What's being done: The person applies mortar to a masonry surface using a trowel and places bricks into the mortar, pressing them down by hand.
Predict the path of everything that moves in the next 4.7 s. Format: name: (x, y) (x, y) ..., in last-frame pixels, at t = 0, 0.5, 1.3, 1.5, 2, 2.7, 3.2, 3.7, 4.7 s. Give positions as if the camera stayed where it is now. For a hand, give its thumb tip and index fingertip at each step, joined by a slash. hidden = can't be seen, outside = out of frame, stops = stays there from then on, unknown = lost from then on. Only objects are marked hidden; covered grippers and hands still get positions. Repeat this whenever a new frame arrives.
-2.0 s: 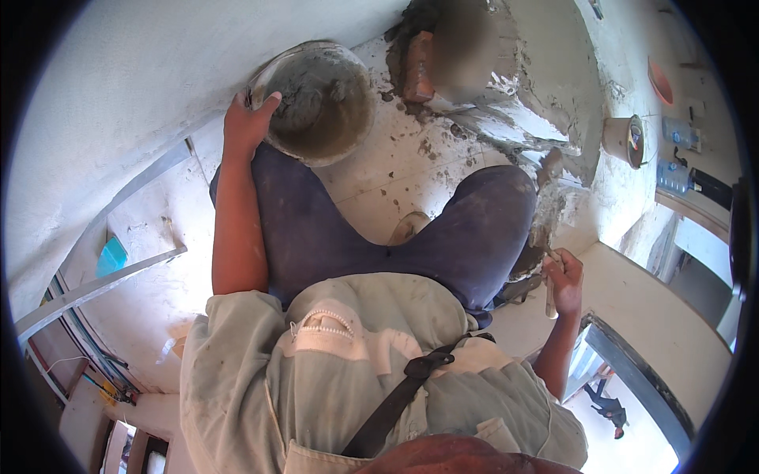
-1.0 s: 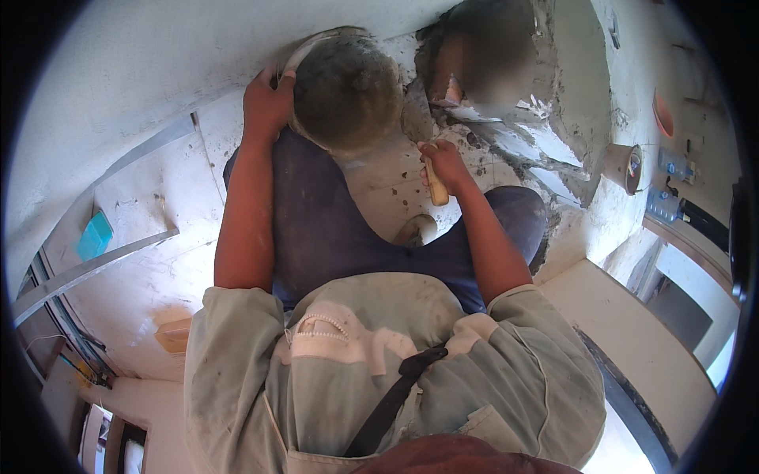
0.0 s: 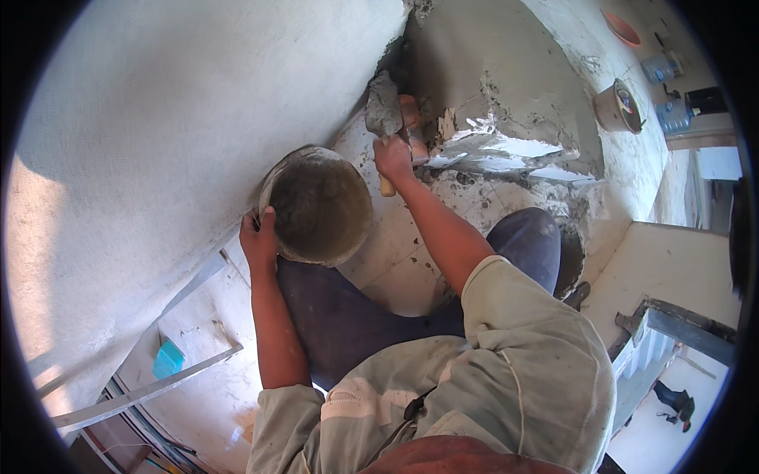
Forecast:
mortar-stained pale bucket: (315, 206) (313, 207) (338, 201) (342, 186) (333, 193) (362, 231) (268, 232) (227, 289) (241, 253)
wooden-handled trowel: (384, 124) (378, 148) (386, 207) (356, 224) (356, 230) (366, 264) (365, 245) (398, 174) (407, 218)
left hand: (268, 209)/(264, 209) (266, 208)/(265, 210) (276, 182)/(293, 190) (276, 165)/(292, 178) (259, 155)/(271, 161) (336, 200)/(334, 202) (181, 274)/(201, 255) (158, 349)/(167, 328) (155, 319)/(170, 291)
right hand: (375, 140)/(388, 144) (394, 152)/(391, 156) (401, 224)/(401, 205) (389, 236)/(385, 219) (397, 233)/(393, 218) (399, 277)/(397, 262) (425, 301)/(411, 294) (405, 191)/(395, 196) (405, 232)/(396, 237)

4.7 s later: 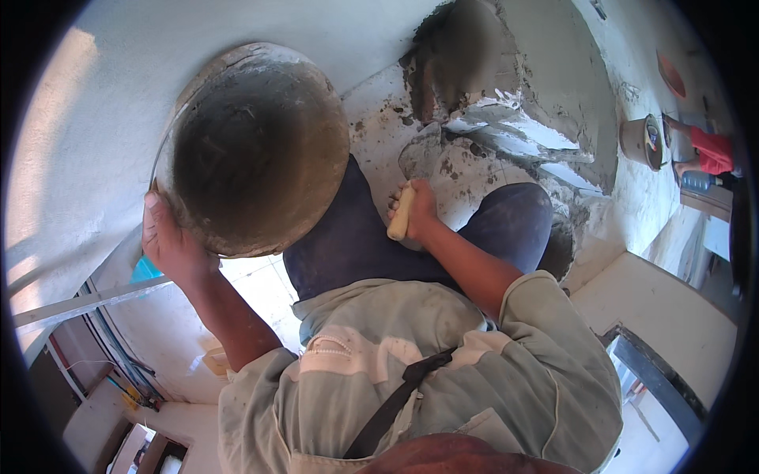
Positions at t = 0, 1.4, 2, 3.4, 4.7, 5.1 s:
mortar-stained pale bucket: (251, 150) (327, 151) (237, 196) (236, 259) hidden hidden
wooden-handled trowel: (416, 168) (359, 179) (349, 197) (431, 94) (544, 199) (558, 221)
left hand: (149, 199)/(171, 175) (298, 126)/(298, 125) (146, 232)/(166, 212) (189, 290)/(198, 283) (376, 68)/(377, 52) outside
right hand: (411, 180)/(401, 183) (372, 195)/(377, 177) (436, 217)/(415, 219) (405, 90)/(406, 94) (504, 248)/(515, 224) (512, 259)/(523, 237)

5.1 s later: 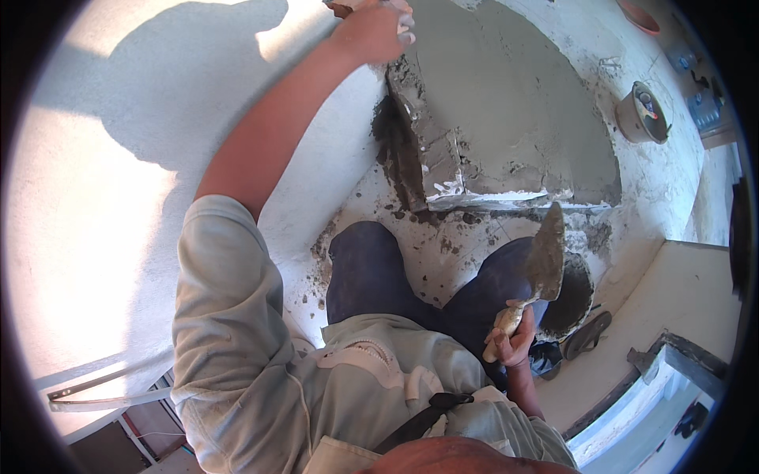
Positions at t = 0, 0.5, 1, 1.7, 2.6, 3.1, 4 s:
wooden-handled trowel: (541, 278) (546, 276) (564, 271) (559, 270) (562, 268) (563, 264) (556, 250)
short orange half brick: (382, 19) (389, 19) (520, 112) (527, 166) stops
left hand: (412, 39)/(405, 20) (380, 1)/outside (517, 129)/(507, 80) (391, 27)/(369, 1) (386, 28)/(359, 3) (391, 32)/(372, 12) (393, 57)/(399, 40)
right hand: (496, 330)/(507, 305) (502, 330)/(510, 306) (511, 317)/(523, 292) (511, 319)/(521, 295) (514, 314)/(525, 292) (517, 309)/(528, 288) (517, 296)/(526, 274)

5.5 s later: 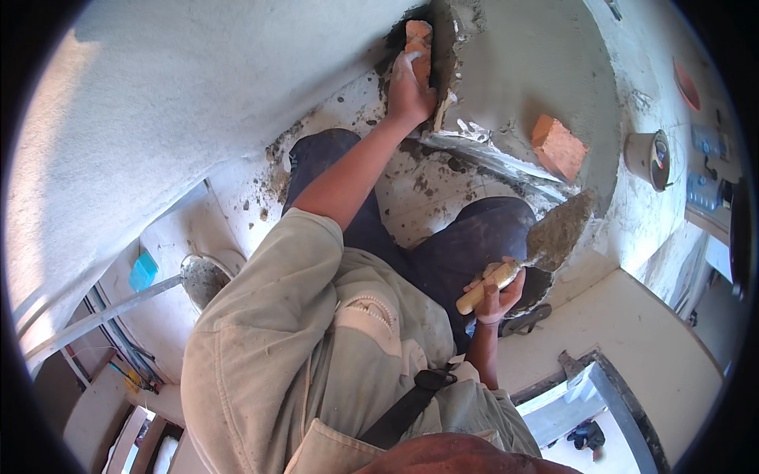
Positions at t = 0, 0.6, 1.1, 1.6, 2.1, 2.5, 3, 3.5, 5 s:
wooden-handled trowel: (546, 244) (544, 241) (613, 180) (558, 62) (482, 19) (482, 8) (442, 190) (388, 122) (383, 115)
long orange brick: (417, 50) (421, 62) (425, 64) (428, 63) (431, 61) (428, 61) (424, 63) stops
left hand: (433, 85)/(413, 54) (431, 81)/(411, 54) (430, 96)/(414, 75) (440, 103)/(419, 74) (445, 102)/(426, 81) (444, 100)/(429, 80) (425, 83)/(418, 67) (315, 115)/(314, 105) (286, 205)/(285, 193)
right hand: (491, 279)/(506, 258) (491, 277)/(507, 256) (519, 210)/(542, 172) (447, 61)/(476, 39) (425, 46)/(436, 33) (433, 47)/(449, 33) (423, 236)/(438, 232) (368, 132)/(385, 132) (359, 125)/(375, 129)

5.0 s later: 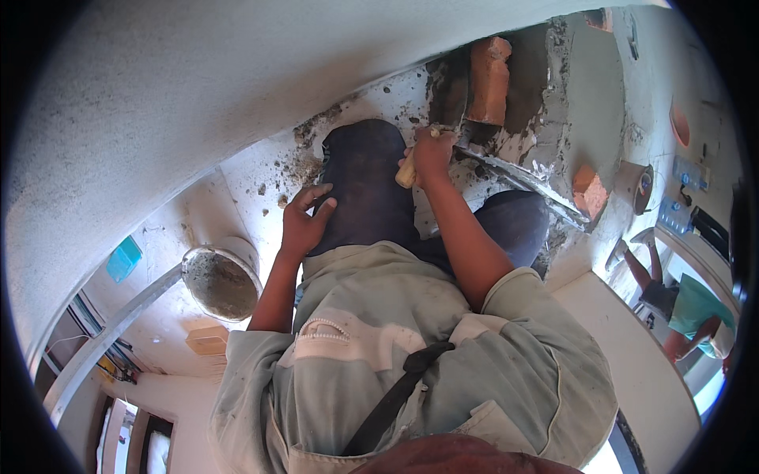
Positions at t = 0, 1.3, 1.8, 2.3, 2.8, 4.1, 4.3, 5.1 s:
mortar-stained pale bucket: (222, 280) (222, 280) (222, 280) (222, 280) (222, 280) (248, 258) (273, 248) (419, 204)
wooden-handled trowel: (441, 121) (601, 272) (522, 281) (528, 284) (559, 271) (483, 199) (486, 240) (419, 212)
left hand: (331, 200)/(328, 186) (366, 192)/(354, 166) (424, 214)/(415, 184) (391, 225)/(384, 199) (302, 282)/(312, 282) (226, 297)/(228, 279) (228, 292)/(233, 272) (354, 194)/(339, 200)
right hand: (417, 127)/(427, 131) (570, 284)/(577, 281) (515, 299)/(519, 298) (507, 302)/(503, 306) (550, 298)/(547, 301) (493, 204)/(483, 213) (492, 278)/(491, 274) (443, 231)/(443, 219)

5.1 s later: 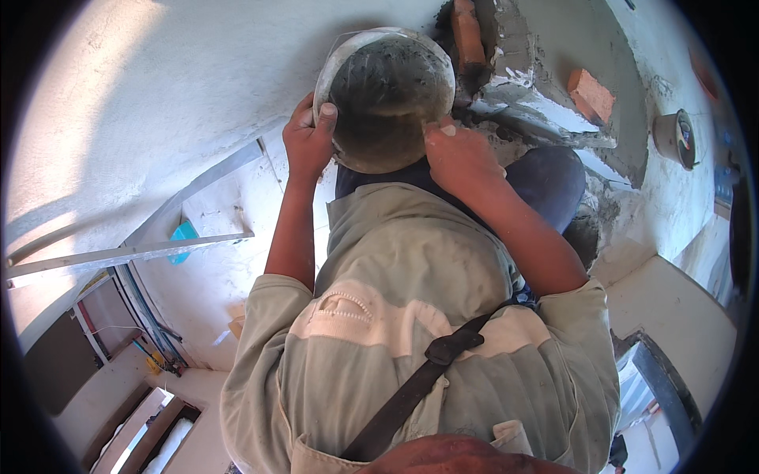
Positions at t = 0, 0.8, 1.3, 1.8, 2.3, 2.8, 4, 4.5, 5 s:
mortar-stained pale bucket: (384, 101) (414, 95) (315, 119) (327, 116) (333, 111) (378, 105) (283, 170) (262, 234) (261, 241)
wooden-handled trowel: (409, 133) (403, 153) (473, 136) (463, 127) (480, 159) (380, 151) (459, 136) (599, 189) (582, 250)
left hand: (334, 105)/(334, 125) (368, 111)/(357, 129) (260, 157)/(275, 164) (268, 151)/(283, 162) (277, 140)/(294, 152) (338, 106)/(324, 132) (233, 196)/(248, 197) (240, 270)/(248, 263) (285, 226)/(294, 228)
right hand: (437, 149)/(437, 141) (417, 186)/(418, 181) (487, 144)/(478, 156) (465, 135)/(459, 144) (485, 174)/(484, 186) (417, 175)/(416, 159) (488, 151)/(484, 157) (599, 242)/(600, 237) (577, 266)/(580, 266)

